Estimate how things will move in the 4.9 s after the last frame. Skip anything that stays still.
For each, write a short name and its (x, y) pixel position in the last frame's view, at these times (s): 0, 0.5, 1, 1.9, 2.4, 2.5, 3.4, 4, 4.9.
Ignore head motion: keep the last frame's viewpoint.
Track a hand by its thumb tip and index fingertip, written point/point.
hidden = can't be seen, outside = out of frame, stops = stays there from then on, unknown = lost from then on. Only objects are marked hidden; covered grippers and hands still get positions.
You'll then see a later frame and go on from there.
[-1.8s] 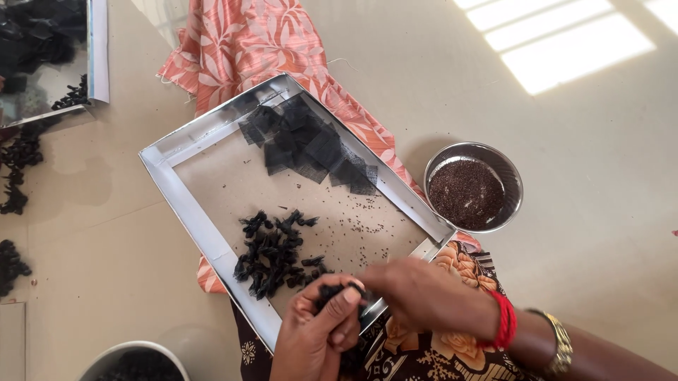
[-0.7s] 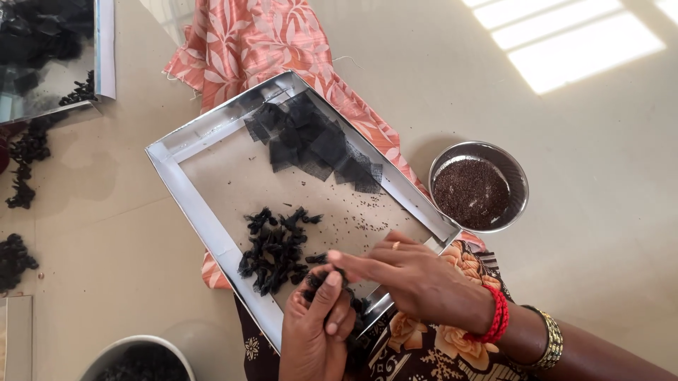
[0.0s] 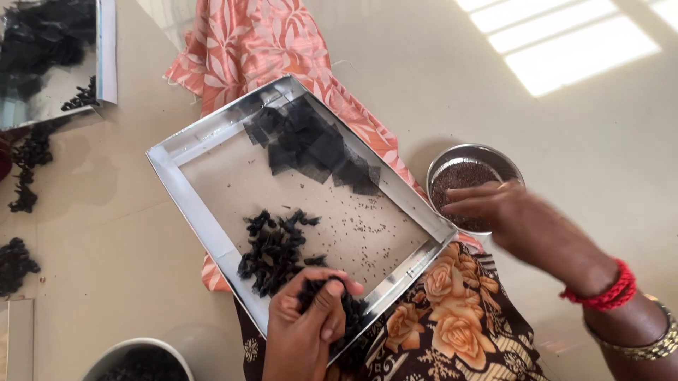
bunch of tied black fabric bundles: (322, 294) (321, 294) (313, 289) (329, 303) (336, 296) (322, 292) (315, 302) (328, 312) (326, 298)
small black fabric bundle: (310, 221) (310, 221) (310, 221) (310, 221) (310, 221) (310, 221) (310, 221) (297, 227) (350, 280)
left hand: (334, 279)/(341, 280) (336, 282)/(332, 279) (323, 277)/(325, 272) (348, 292)/(356, 289) (346, 289)/(349, 287) (337, 285)/(336, 285) (335, 286)/(328, 286) (347, 296)/(356, 301) (345, 284)/(354, 285)
right hand: (495, 215)/(451, 213) (402, 302)/(373, 291) (373, 300)/(324, 273) (387, 300)/(341, 264) (358, 272)/(335, 247) (362, 292)/(322, 255) (493, 223)/(478, 232) (302, 238)/(298, 224) (353, 290)/(344, 268)

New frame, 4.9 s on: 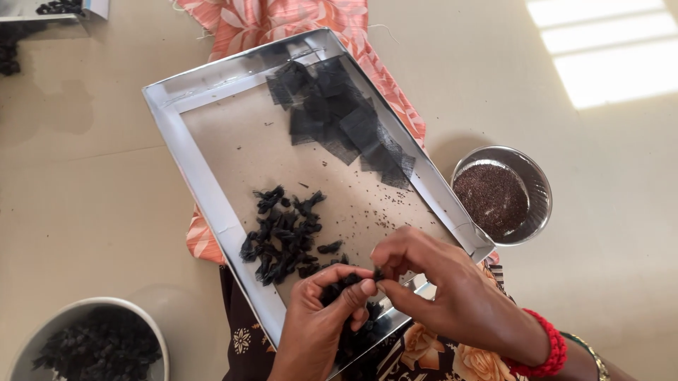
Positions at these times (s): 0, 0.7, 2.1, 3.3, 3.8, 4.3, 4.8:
bunch of tied black fabric bundles: (343, 290) (340, 279) (365, 274) (357, 275) (375, 292) (361, 296) (344, 285)
left hand: (369, 279)/(374, 279) (362, 274)/(357, 271) (386, 268)/(387, 264) (367, 265)/(373, 263) (399, 283)/(401, 284) (377, 290)/(374, 286) (370, 273)/(375, 263)
right hand: (383, 289)/(378, 264) (385, 287)/(377, 253) (423, 332)/(406, 331) (466, 297)/(428, 272) (491, 275)/(448, 235) (437, 247)/(425, 205) (430, 305)/(397, 290)

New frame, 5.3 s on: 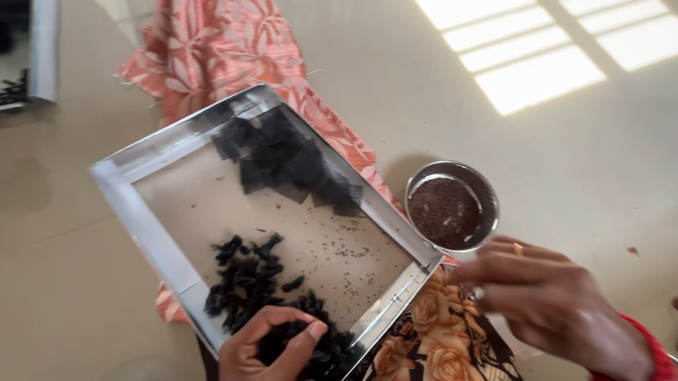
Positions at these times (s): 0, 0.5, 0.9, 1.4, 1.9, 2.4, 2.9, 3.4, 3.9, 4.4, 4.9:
bunch of tied black fabric bundles: (286, 338) (324, 352) (317, 358) (286, 339) (296, 330) (294, 319) (292, 313) (300, 311) (297, 311) (309, 315) (311, 311)
small black fabric bundle: (292, 284) (292, 284) (281, 286) (314, 322) (318, 310) hidden hidden hidden hidden hidden hidden
left hand: (316, 326)/(303, 323) (350, 349)/(343, 350) (335, 352)/(341, 353) (308, 324)/(315, 324) (313, 319)/(315, 312) (308, 315)/(302, 315) (309, 300)/(308, 296) (314, 300)/(318, 296) (309, 302)/(311, 297) (318, 311)/(323, 295) (321, 308)/(321, 305)
right hand: (497, 300)/(487, 306) (339, 257)/(322, 253) (280, 294)/(278, 289) (309, 341)/(297, 335) (325, 326)/(324, 291) (332, 322)/(327, 325) (334, 336)/(331, 346) (334, 358)/(330, 357) (367, 282)/(357, 292) (358, 269)/(340, 274) (348, 268)/(335, 267)

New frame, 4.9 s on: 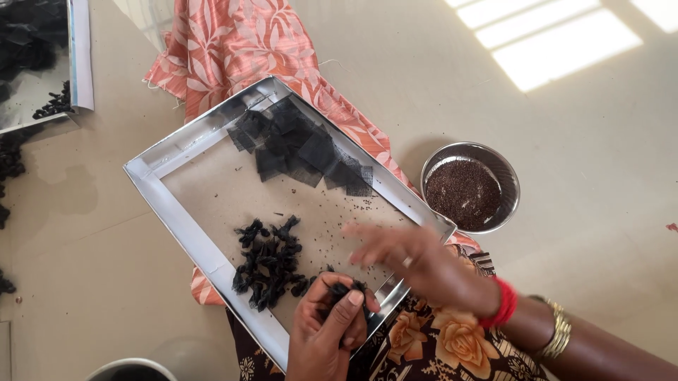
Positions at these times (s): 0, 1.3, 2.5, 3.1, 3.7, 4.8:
bunch of tied black fabric bundles: (343, 293) (332, 304) (302, 300) (321, 314) (321, 322) (324, 307)
left hand: (353, 290)/(353, 288) (344, 292)/(338, 293) (306, 298)/(313, 295) (332, 310)/(336, 307) (341, 317)/(332, 309) (335, 296)/(339, 295)
right hand: (377, 251)/(364, 249) (395, 318)/(363, 302) (486, 270)/(488, 295) (490, 227)/(470, 228) (427, 331)/(432, 340) (392, 320)/(336, 292)

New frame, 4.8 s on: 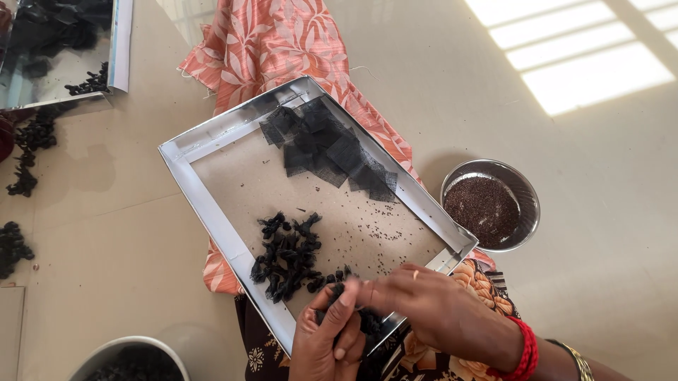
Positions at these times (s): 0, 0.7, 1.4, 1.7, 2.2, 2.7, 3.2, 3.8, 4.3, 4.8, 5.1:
bunch of tied black fabric bundles: (336, 301) (323, 314) (356, 317) (341, 317) (340, 305) (355, 302) (336, 294) (335, 296) (336, 296) (356, 299) (352, 308)
small black fabric bundle: hidden hidden (304, 220) (307, 214) (341, 250) (380, 291) (357, 280) hidden hidden hidden hidden
left hand: (348, 291)/(351, 290) (349, 310)/(345, 304) (375, 311)/(377, 317) (361, 311)/(362, 315) (358, 292)/(365, 291) (374, 294)/(379, 290) (352, 286)/(354, 283) (353, 285)/(347, 283) (356, 287)/(352, 282) (364, 297)/(370, 293) (358, 292)/(357, 290)
right hand: (403, 319)/(353, 285) (553, 261)/(536, 276) (317, 226)/(304, 218) (315, 219)/(309, 215) (377, 301)/(371, 299) (385, 290)/(379, 286) (372, 288)/(359, 245) (378, 296)/(362, 268) (385, 277)/(384, 289) (386, 292)/(387, 292) (398, 256)/(389, 265)

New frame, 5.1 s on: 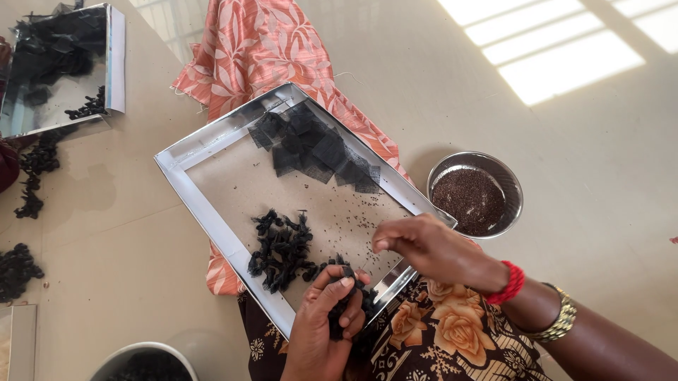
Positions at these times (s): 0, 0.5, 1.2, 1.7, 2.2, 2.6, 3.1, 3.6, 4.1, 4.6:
left hand: (346, 279)/(345, 278) (357, 277)/(359, 276) (353, 280)/(351, 277) (334, 274)/(338, 264) (341, 279)/(349, 271) (338, 282)/(347, 281) (337, 279)/(336, 278) (345, 283)/(347, 283) (339, 283)/(342, 277) (354, 287)/(355, 280)
right hand: (384, 245)/(376, 254) (395, 268)/(391, 280) (385, 294)/(386, 308) (376, 277)/(331, 260) (377, 291)/(343, 293) (500, 216)/(483, 236) (402, 315)/(384, 324) (393, 315)/(324, 268) (425, 265)/(376, 264) (386, 272)/(358, 236)

